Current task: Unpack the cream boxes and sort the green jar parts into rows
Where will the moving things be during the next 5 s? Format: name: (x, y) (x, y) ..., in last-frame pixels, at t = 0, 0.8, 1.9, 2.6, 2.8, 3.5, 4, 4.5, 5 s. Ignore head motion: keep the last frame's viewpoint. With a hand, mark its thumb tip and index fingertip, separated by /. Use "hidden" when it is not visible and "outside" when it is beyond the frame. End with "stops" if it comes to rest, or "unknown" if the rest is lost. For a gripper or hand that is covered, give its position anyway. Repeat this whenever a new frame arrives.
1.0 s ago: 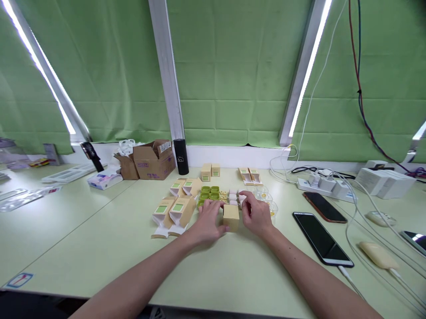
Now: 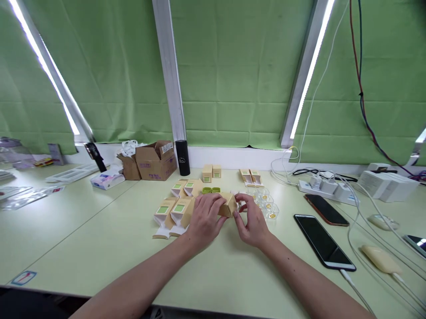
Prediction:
cream cardboard box: (227, 206) (226, 206) (229, 206) (227, 206) (225, 205) (225, 209) (225, 209) (222, 204) (216, 194)
green jar lid: hidden hidden hidden (223, 205) (222, 206) hidden hidden (236, 203) (238, 205)
left hand: (224, 213)/(226, 202) (223, 213)/(229, 204) (224, 215)/(226, 202) (221, 214)/(225, 193) (220, 213)/(223, 192) (221, 217)/(229, 198) (221, 215)/(231, 199) (217, 210)/(224, 191) (210, 204)/(214, 184)
right hand: (236, 213)/(235, 199) (233, 215)/(231, 200) (248, 201)/(247, 190) (241, 207)/(232, 198) (240, 208)/(231, 201) (231, 210)/(230, 210) (231, 206)/(232, 211) (242, 196)/(241, 201) (243, 198)/(244, 202)

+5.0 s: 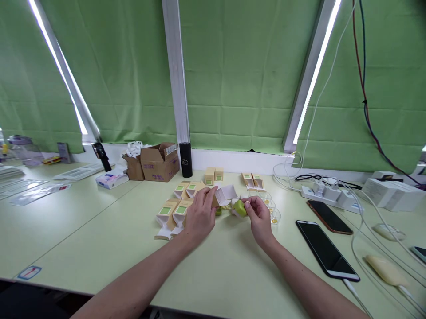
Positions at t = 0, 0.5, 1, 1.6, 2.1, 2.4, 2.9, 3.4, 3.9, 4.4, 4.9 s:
cream cardboard box: (219, 197) (227, 208) (217, 195) (216, 194) (214, 192) (215, 195) (224, 199) (229, 203) (234, 197) (231, 199) (231, 200)
green jar lid: (240, 208) (228, 230) (236, 230) (236, 231) (230, 222) (229, 225) stops
clear jar base: (235, 210) (227, 236) (229, 225) (228, 229) (230, 232) stops
left hand: (212, 206)/(217, 187) (221, 214)/(235, 201) (209, 203)/(216, 186) (212, 204)/(214, 185) (214, 199)/(209, 182) (215, 196)/(209, 186) (218, 197)/(222, 193) (220, 198)/(221, 192) (227, 212)/(226, 193) stops
right hand: (245, 201)/(246, 205) (229, 218)/(234, 221) (235, 221)/(236, 224) (235, 223)/(234, 225) (232, 215)/(229, 217) (232, 217)/(228, 216) (236, 206)/(233, 200) (235, 208)/(230, 203) (240, 202)/(234, 199) (236, 204)/(233, 199) (235, 206)/(232, 200)

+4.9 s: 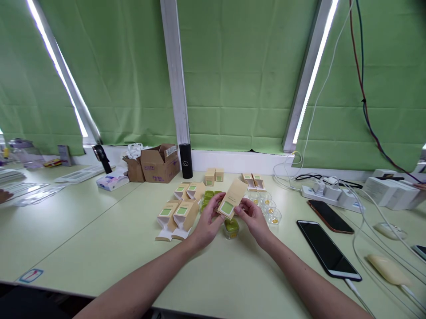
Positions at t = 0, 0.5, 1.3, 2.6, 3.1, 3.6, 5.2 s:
cream cardboard box: (232, 200) (234, 199) (236, 197) (236, 206) (233, 198) (231, 202) (241, 181)
left hand: (228, 213)/(227, 195) (227, 218)/(226, 195) (226, 208)/(225, 199) (228, 206)/(229, 211) (223, 203)/(221, 206) (213, 206)/(219, 202) (239, 177)/(236, 178)

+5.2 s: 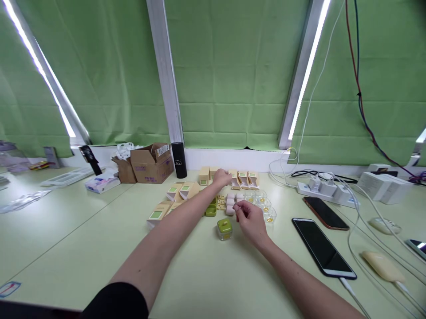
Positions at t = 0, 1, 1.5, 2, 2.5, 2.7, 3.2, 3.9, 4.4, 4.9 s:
green jar lid: (224, 226) (220, 214) (220, 211) (220, 210) (221, 210) (220, 209) (221, 215) (205, 202) (209, 204) (210, 204)
clear jar base: (224, 235) (224, 221) (226, 210) (227, 211) (229, 210) (228, 210) (230, 213) (230, 206) (269, 220) (271, 230)
left hand: (233, 176)/(231, 177) (226, 217)/(221, 208) (213, 203)/(220, 206) (217, 204)/(221, 206) (218, 208)/(217, 205) (217, 207)/(217, 207) (216, 211)/(216, 213) (206, 195)/(203, 199) (210, 199)/(206, 202) (212, 202)/(207, 204)
right hand: (234, 206)/(234, 212) (228, 208)/(228, 211) (231, 206)/(223, 213) (228, 212)/(226, 206) (224, 218)/(231, 201) (224, 218)/(231, 200) (223, 223)/(225, 202) (235, 211)/(234, 211) (280, 226)/(280, 230) (284, 228)/(279, 224)

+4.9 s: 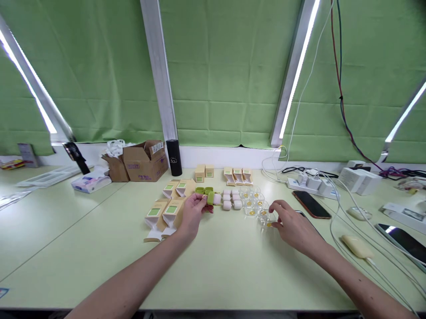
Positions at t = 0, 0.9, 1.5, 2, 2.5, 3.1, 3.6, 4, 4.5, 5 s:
green jar lid: (210, 198) (219, 202) (222, 205) (219, 207) (218, 208) (217, 208) (217, 206) hidden hidden hidden
pinkish-white inner jar cup: (217, 199) (225, 202) (228, 205) (223, 205) (222, 207) (220, 206) (220, 204) (221, 204) (222, 208) (222, 208)
left hand: (211, 197)/(205, 199) (211, 196)/(209, 202) (215, 199)/(211, 197) (220, 204)/(219, 198) (219, 207)/(222, 202) (218, 207)/(221, 201) (216, 206)/(220, 198) (217, 208)/(223, 198) (220, 212)/(228, 199) (221, 212)/(227, 202)
right hand: (276, 219)/(272, 215) (223, 207)/(223, 199) (225, 206)/(228, 202) (221, 210)/(224, 201) (224, 211)/(218, 202) (224, 210)/(218, 201) (222, 208)/(222, 200) (226, 203)/(223, 195) (222, 206)/(219, 201) (225, 208)/(218, 201)

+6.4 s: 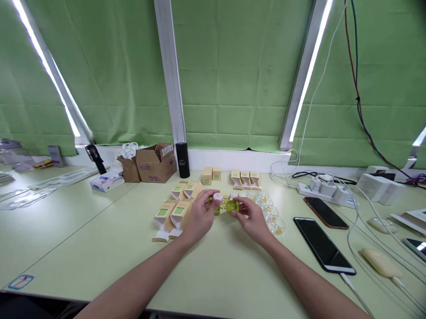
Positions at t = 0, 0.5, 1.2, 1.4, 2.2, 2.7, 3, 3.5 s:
green jar lid: (232, 206) (240, 199) (255, 188) (255, 190) (251, 192) (250, 192) (249, 193) (238, 200)
pinkish-white inner jar cup: (218, 198) (210, 195) (245, 220) stops
left hand: (218, 199)/(220, 193) (207, 193)/(210, 190) (248, 221)/(248, 218) (252, 220)/(248, 219) (231, 213)/(235, 211) (231, 209)/(235, 212) (234, 213)/(237, 209) (227, 208)/(229, 195)
right hand: (233, 211)/(231, 201) (241, 200)/(241, 194) (256, 191)/(256, 184) (255, 192)/(256, 185) (251, 194)/(252, 187) (250, 194)/(251, 187) (248, 195)/(249, 188) (239, 203)/(242, 191)

